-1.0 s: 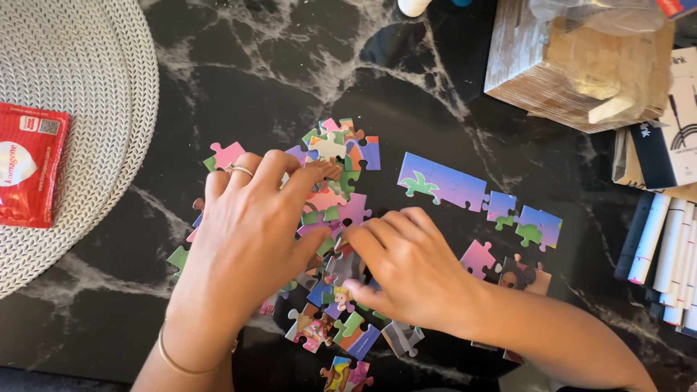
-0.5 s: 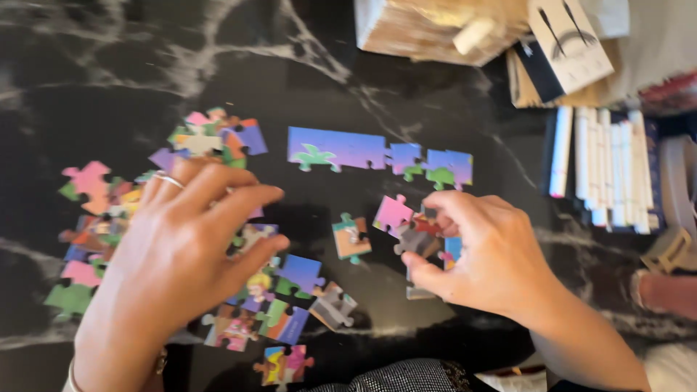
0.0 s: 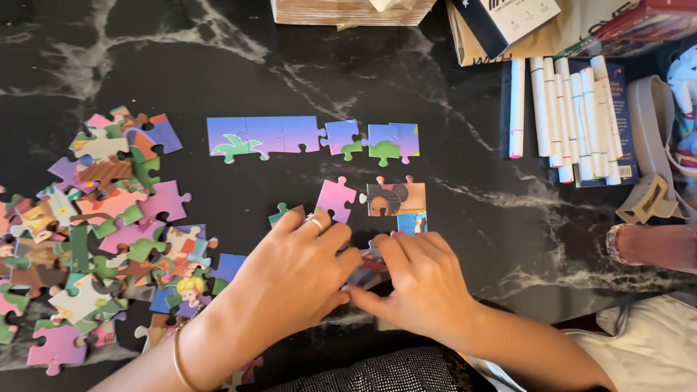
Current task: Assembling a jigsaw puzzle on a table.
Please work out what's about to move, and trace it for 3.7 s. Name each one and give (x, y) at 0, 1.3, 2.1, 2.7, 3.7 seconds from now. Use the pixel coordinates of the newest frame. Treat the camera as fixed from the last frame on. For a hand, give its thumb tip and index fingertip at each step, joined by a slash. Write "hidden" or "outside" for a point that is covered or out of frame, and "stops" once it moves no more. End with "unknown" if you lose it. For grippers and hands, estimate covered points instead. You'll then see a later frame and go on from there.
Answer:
gray puzzle piece with red patch: (368, 268) (330, 263) (393, 270) (382, 262) (369, 257)
gray striped puzzle piece: hidden (358, 261) (364, 271) (355, 264) (341, 263)
left hand: (340, 298)/(337, 269) (310, 283)/(312, 252) (353, 291)/(346, 270) (336, 279)/(322, 266) (317, 274)/(306, 261)
right hand: (358, 288)/(379, 245) (369, 285)/(365, 246) (404, 261)/(392, 256) (377, 286)/(381, 247) (365, 282)/(356, 262)

